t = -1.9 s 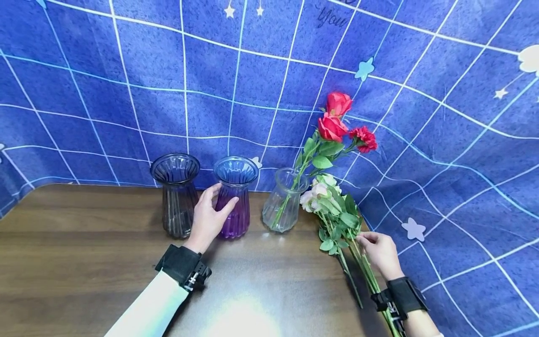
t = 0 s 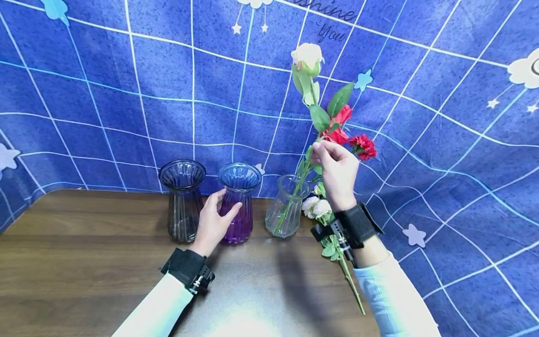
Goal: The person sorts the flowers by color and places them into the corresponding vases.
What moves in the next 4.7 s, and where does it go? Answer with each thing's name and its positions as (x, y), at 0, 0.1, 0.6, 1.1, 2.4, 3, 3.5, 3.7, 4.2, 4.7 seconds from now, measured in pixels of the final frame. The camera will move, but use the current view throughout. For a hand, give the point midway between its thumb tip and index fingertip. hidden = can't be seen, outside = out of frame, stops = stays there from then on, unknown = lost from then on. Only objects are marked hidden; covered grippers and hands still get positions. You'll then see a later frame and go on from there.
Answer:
single pale pink rose: (318, 129) (314, 123) (286, 112) (271, 121) (256, 158) (254, 165) (241, 176) stops
right hand: (309, 144) (303, 138) (277, 124) (262, 136) (250, 164) (250, 174) (259, 176) (266, 179) (288, 190) (313, 200)

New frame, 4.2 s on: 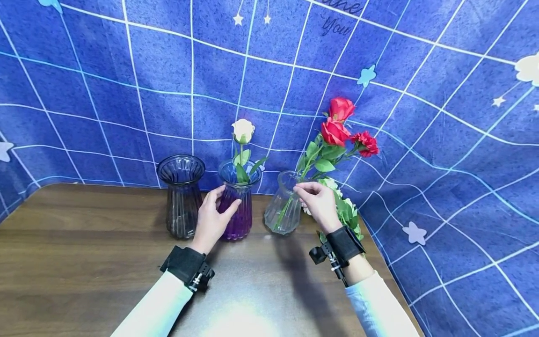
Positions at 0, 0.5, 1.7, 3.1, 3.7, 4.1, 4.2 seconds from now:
pale pink multi-bloom flower stem: (334, 234) (334, 234) (334, 234) (334, 238) (341, 236) (350, 234) (352, 232)
right hand: (289, 187) (314, 198) (342, 250) (335, 258) (337, 254) (341, 250) (341, 249)

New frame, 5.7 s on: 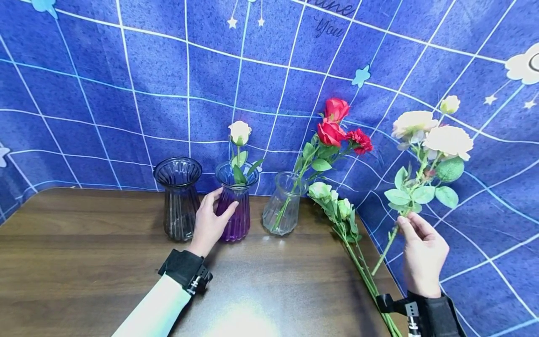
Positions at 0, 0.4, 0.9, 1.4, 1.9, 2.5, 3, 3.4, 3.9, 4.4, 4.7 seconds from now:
pale pink multi-bloom flower stem: (417, 183) (398, 160) (357, 133) (327, 115) (294, 92) (272, 87) (266, 88) (262, 98) (257, 117) (255, 132) (251, 141)
right hand: (395, 214) (377, 189) (339, 166) (310, 152) (280, 132) (259, 124) (254, 125) (251, 134) (246, 149) (243, 153) (243, 149)

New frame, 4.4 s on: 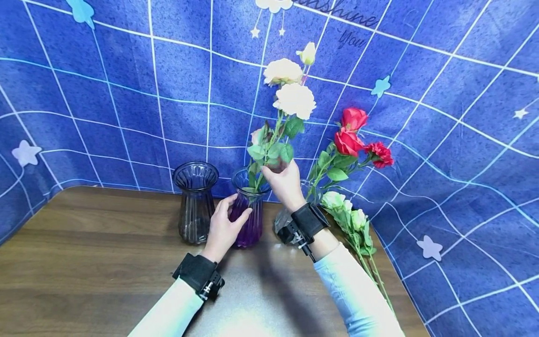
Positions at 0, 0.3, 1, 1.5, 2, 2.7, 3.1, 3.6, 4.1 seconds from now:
pale pink multi-bloom flower stem: (273, 139) (268, 147) (257, 160) (255, 168) stops
left hand: (238, 202) (238, 202) (238, 202) (238, 202) (237, 202) (237, 201) (233, 202) (217, 210) (187, 206)
right hand: (260, 159) (261, 155) (256, 169) (260, 172) (261, 174) (285, 178) (317, 189) (353, 212) (371, 227)

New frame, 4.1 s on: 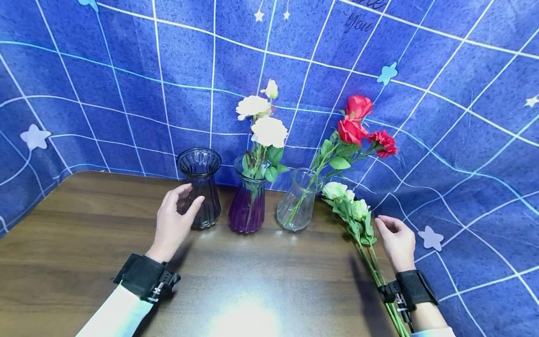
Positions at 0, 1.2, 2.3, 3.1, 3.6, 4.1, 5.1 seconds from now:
green-white rose: (371, 249) (371, 249) (366, 238) (391, 236) (412, 227) (416, 206) (321, 124)
left hand: (190, 193) (187, 180) stops
right hand: (373, 217) (375, 251) (367, 251) (379, 247) (392, 230) (401, 203) (312, 122)

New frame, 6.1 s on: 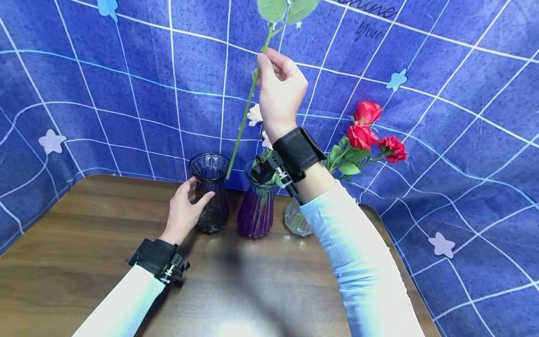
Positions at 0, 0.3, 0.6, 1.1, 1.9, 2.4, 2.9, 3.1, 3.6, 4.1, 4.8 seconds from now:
green-white rose: (264, 51) (248, 41) (233, 48) (221, 80) (212, 127) (210, 140) stops
right hand: (256, 53) (239, 44) (225, 53) (212, 81) (204, 127) (202, 144) (204, 147) (205, 148) (207, 150) (231, 161) (344, 191)

